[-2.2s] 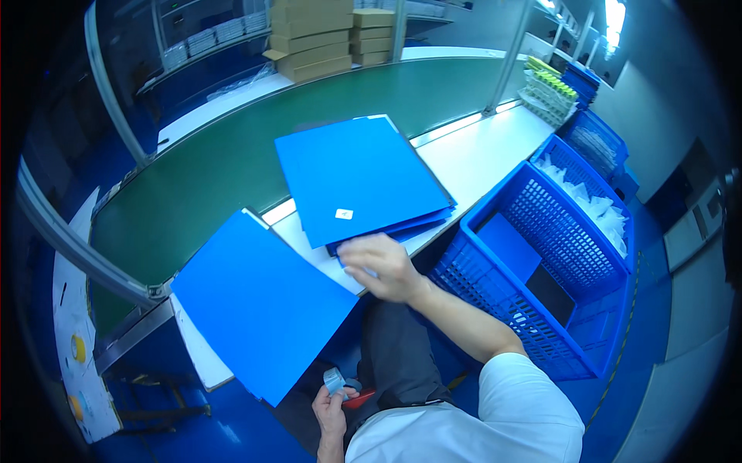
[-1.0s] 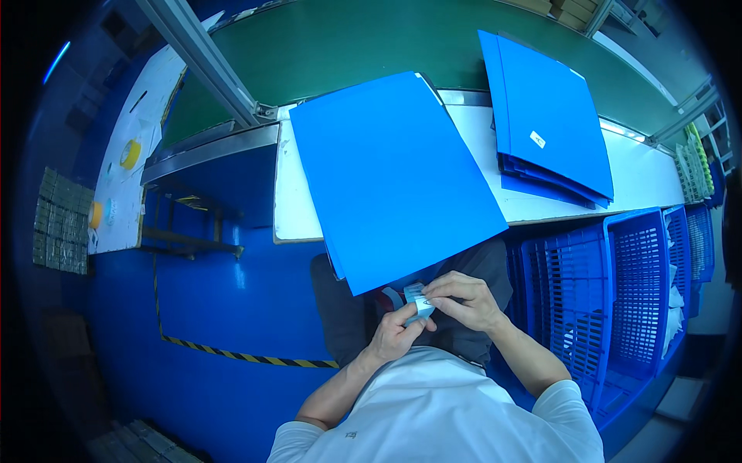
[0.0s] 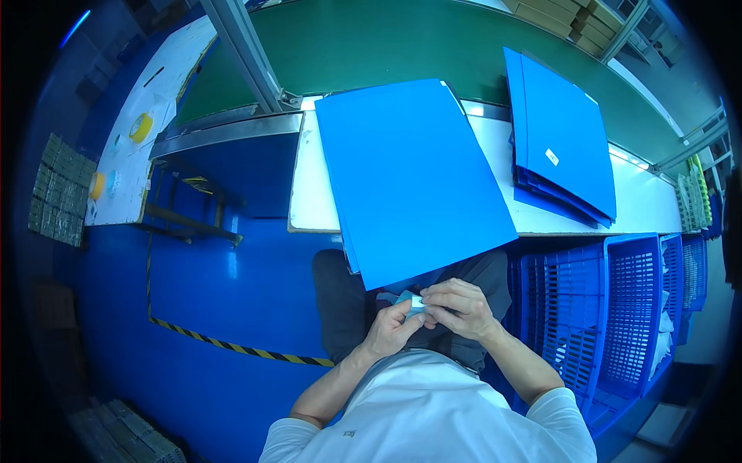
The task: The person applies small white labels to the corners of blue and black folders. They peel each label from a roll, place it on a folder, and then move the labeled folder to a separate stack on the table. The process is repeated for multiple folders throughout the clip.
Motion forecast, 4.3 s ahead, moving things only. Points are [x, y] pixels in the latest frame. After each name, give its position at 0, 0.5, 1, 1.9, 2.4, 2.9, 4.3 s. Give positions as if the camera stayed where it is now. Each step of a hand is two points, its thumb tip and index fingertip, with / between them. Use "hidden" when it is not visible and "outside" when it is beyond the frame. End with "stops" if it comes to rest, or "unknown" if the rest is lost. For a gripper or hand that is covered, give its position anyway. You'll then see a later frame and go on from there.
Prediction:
label roll with light blue backing: [412, 304] [411, 306] [415, 302] [405, 290] [422, 307] [414, 305] [412, 301]
blue folder: [413, 182] [413, 182] [406, 178] [562, 133] stops
small white label: [417, 302] [388, 232] [390, 247] [543, 154] stops
small white label: hidden hidden hidden [408, 286] [424, 305] [421, 306] [379, 238]
left hand: [422, 316]/[430, 315] [423, 318]/[431, 311] [418, 314]/[426, 308] [413, 311]/[419, 300] [425, 322]/[433, 310] [423, 316]/[432, 311] [413, 311]/[424, 303]
right hand: [430, 309]/[428, 301] [401, 245]/[397, 236] [412, 280]/[394, 251] [479, 270]/[475, 261] [435, 297]/[426, 288] [428, 312]/[422, 298] [397, 285]/[385, 237]

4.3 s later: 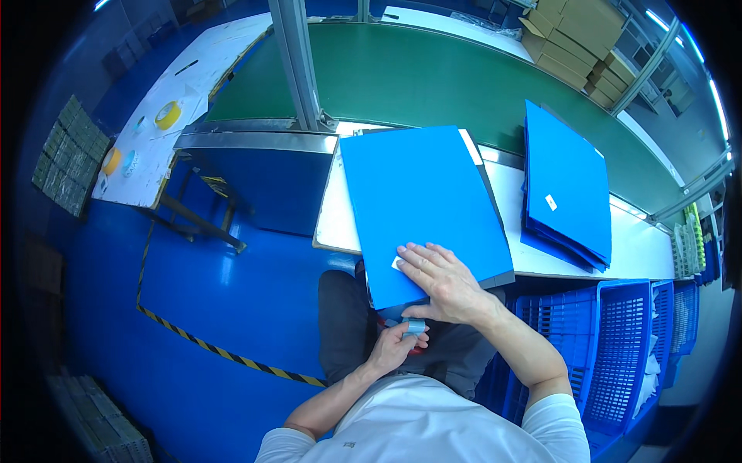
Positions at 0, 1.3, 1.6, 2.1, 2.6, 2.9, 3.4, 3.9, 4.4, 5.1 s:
blue folder: [423, 212] [593, 154] [571, 184] stops
black folder: [499, 279] [499, 279] [499, 279] [499, 279] [499, 279] [499, 279] [435, 215] [435, 223] [427, 222] [626, 142]
small white label: [398, 264] [588, 193] [560, 206] [560, 206] [560, 206] [560, 206] [560, 206] [560, 206] [560, 206] hidden
small white label: hidden [416, 311] [418, 313] [428, 321] [424, 327] [433, 315] [409, 243] [417, 260] [410, 262] [634, 155]
right hand: [407, 309]/[402, 264] [582, 229]/[587, 213] [517, 292]/[521, 281] [432, 330]/[432, 316] [433, 331]/[428, 322] [444, 320]/[441, 314] [417, 257]/[414, 244] [433, 316]/[422, 279] [420, 315]/[411, 294] [618, 223]/[631, 214]

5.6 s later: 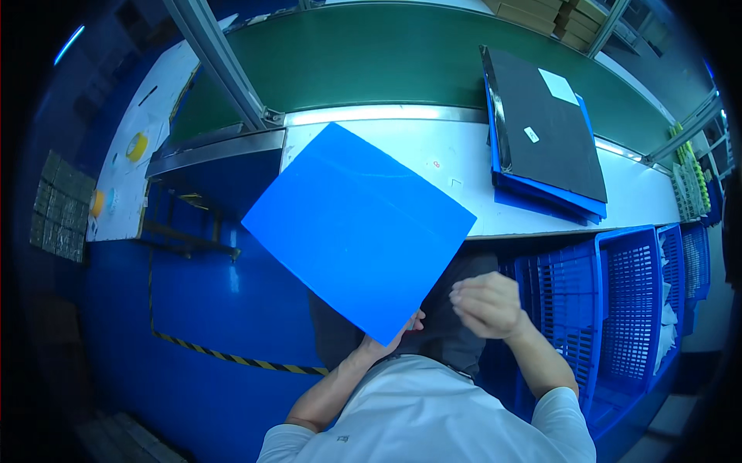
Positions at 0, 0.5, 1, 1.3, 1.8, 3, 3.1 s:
label roll with light blue backing: [412, 313] [425, 322] [428, 328] [427, 326] [428, 318] [388, 296] [387, 296]
dark blue folder sheet: [358, 228] [358, 228] [358, 228] [358, 228] [358, 228] [576, 69] [638, 69]
small white label: hidden [434, 314] [432, 316] [430, 315] [414, 287] hidden hidden
left hand: [411, 313]/[418, 306] [427, 330]/[437, 316] [426, 326]/[435, 320] [421, 328]/[429, 319] [419, 329]/[427, 313] [384, 304]/[394, 289] [384, 306]/[392, 287]
right hand: [463, 298]/[462, 294] [436, 322]/[435, 307] [438, 323]/[432, 310] [435, 320]/[430, 310] [424, 294]/[423, 286] [637, 156]/[619, 148] [641, 155]/[646, 133]

